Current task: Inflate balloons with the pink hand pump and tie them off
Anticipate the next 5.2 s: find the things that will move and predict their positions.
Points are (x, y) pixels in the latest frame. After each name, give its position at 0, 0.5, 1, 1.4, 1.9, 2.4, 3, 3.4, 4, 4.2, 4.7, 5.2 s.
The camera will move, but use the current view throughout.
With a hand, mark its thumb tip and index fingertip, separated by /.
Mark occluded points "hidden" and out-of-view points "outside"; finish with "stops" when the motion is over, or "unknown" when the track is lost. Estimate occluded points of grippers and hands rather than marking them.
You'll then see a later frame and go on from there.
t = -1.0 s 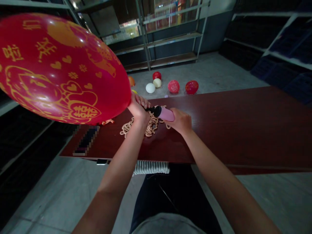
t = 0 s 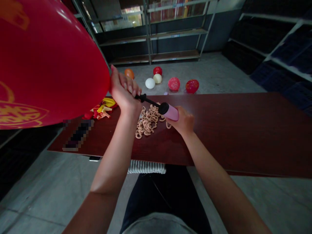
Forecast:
red balloon with gold print: (44, 62) (111, 75) (55, 103) outside (81, 47) (67, 70) outside outside (50, 70) (9, 82) outside (42, 52)
pink hand pump: (170, 112) (171, 108) (162, 117) (160, 117) (172, 109) (167, 111) (160, 118) (168, 113) (170, 111) (167, 114) (162, 119) (171, 112)
left hand: (109, 66)/(122, 87) (147, 83)/(150, 95) (111, 92)/(118, 106) (81, 82)/(95, 103) (147, 75)/(150, 92) (137, 84)/(141, 97) (79, 87)/(86, 106) (117, 67)/(126, 91) (140, 81)/(145, 97) (120, 82)/(127, 101) (72, 77)/(84, 102) (137, 74)/(147, 97)
right hand: (166, 116)/(173, 110) (170, 112)/(177, 108) (164, 119)/(169, 113) (165, 119)/(168, 114) (169, 113)/(176, 108) (166, 115)/(172, 110) (166, 119)/(168, 112) (168, 116)/(172, 107) (168, 114)/(174, 104) (168, 117)/(171, 108) (167, 118)/(168, 111) (169, 114)/(174, 107)

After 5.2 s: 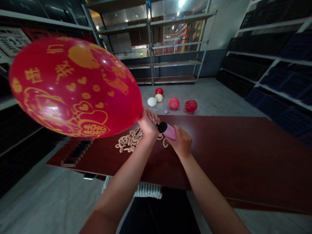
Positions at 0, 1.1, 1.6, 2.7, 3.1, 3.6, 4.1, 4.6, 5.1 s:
red balloon with gold print: (76, 87) outside (75, 96) (63, 124) (69, 124) (72, 133) (58, 96) (84, 103) (153, 90)
pink hand pump: (168, 131) (153, 140) (167, 131) (159, 138) (157, 139) (144, 141) (146, 148) (160, 151) (163, 145)
left hand: (140, 100)/(147, 118) (90, 107)/(97, 123) (134, 101)/(140, 114) (114, 116)/(111, 122) (117, 117)/(115, 125) (123, 119)/(121, 129) (112, 115)/(109, 122) (123, 117)/(120, 125) (154, 116)/(153, 119)
right hand: (167, 133)/(172, 127) (166, 137)/(166, 132) (168, 133)/(172, 127) (169, 137)/(168, 130) (167, 140)/(167, 131) (152, 144)/(144, 129) (150, 149)/(146, 136) (161, 153)/(153, 146) (155, 136)/(151, 135)

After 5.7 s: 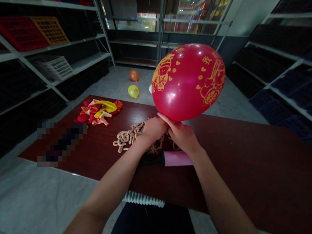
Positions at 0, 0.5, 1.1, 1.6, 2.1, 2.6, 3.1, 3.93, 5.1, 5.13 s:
red balloon with gold print: (188, 82) (175, 93) (184, 89) (186, 90) (197, 91) (195, 93) (194, 94) (192, 91) (166, 61) (168, 61)
short beige cord: hidden hidden hidden hidden hidden (152, 113) (166, 115) hidden (204, 70) (202, 69)
left hand: (164, 122)/(164, 123) (169, 127)/(164, 130) (176, 122)/(172, 126) (169, 113)/(168, 120) (165, 129)/(166, 127) (157, 107)/(158, 104) (169, 120)/(170, 112) unknown
right hand: (169, 127)/(161, 115) (170, 125)/(167, 125) (176, 120)/(171, 121) (178, 119)/(173, 118) (181, 115)/(178, 116) (181, 114)/(177, 116) (180, 116)/(177, 117) (181, 106)/(177, 109) (185, 79)/(171, 82) (184, 80)/(171, 82)

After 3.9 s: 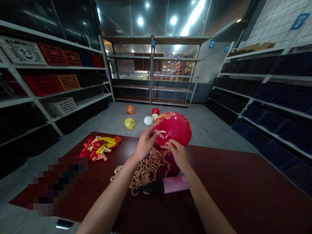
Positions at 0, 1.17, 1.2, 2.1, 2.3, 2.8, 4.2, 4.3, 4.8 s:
red balloon with gold print: (173, 130) (152, 118) (153, 118) (160, 117) (160, 119) (164, 128) (156, 123) (158, 125) (165, 118)
short beige cord: hidden (172, 123) (171, 123) (164, 131) (164, 125) (158, 128) (178, 127) (177, 126) (172, 126)
right hand: (167, 141)/(165, 143) (163, 128)/(157, 127) (163, 129)/(157, 127) (166, 125)/(166, 128) (168, 121)/(169, 126) (160, 132)/(161, 135) (177, 121)/(183, 127) (177, 121)/(181, 127) (174, 124)/(174, 126)

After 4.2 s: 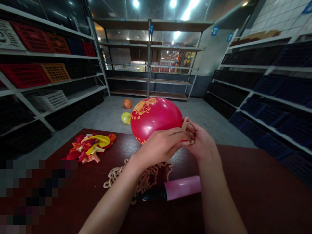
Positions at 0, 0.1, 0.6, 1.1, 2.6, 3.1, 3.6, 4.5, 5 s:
red balloon with gold print: (157, 119) (160, 122) (169, 114) (164, 117) (166, 109) (177, 106) (168, 104) (170, 101) (172, 97)
short beige cord: (186, 125) (185, 124) (179, 123) (168, 122) (159, 115) (169, 112) (165, 114) (170, 119) (163, 121)
left hand: (185, 142)/(189, 144) (182, 136)/(183, 141) (173, 126)/(171, 125) (163, 113)/(163, 120) (164, 113)/(155, 123) (175, 124)/(179, 119) (168, 122)/(168, 122) (169, 121)/(172, 117) (162, 114)/(165, 117)
right hand: (184, 117)/(190, 125) (183, 117)/(189, 125) (181, 121)/(181, 123) (176, 122)/(179, 131) (166, 125)/(164, 127) (176, 121)/(174, 122) (174, 123)/(169, 124) (170, 122)/(168, 121) (164, 123)/(160, 124)

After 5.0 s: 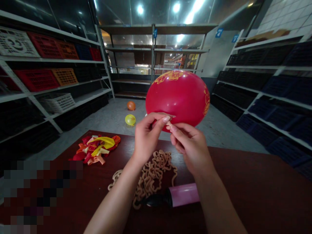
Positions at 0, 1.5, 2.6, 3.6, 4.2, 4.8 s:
red balloon with gold print: (177, 100) (156, 100) (166, 92) (204, 56) (148, 159) (148, 159)
short beige cord: (169, 124) (150, 126) (151, 125) (178, 83) (183, 75) (183, 75)
left hand: (168, 117)/(170, 119) (138, 107)/(150, 116) (140, 107)/(143, 118) (188, 116)/(188, 106) (142, 137)/(142, 128) (102, 180)/(105, 167)
right hand: (170, 126)/(166, 127) (157, 134)/(157, 142) (161, 134)/(162, 142) (192, 149)/(186, 148) (176, 162)/(172, 162) (168, 203)/(169, 183)

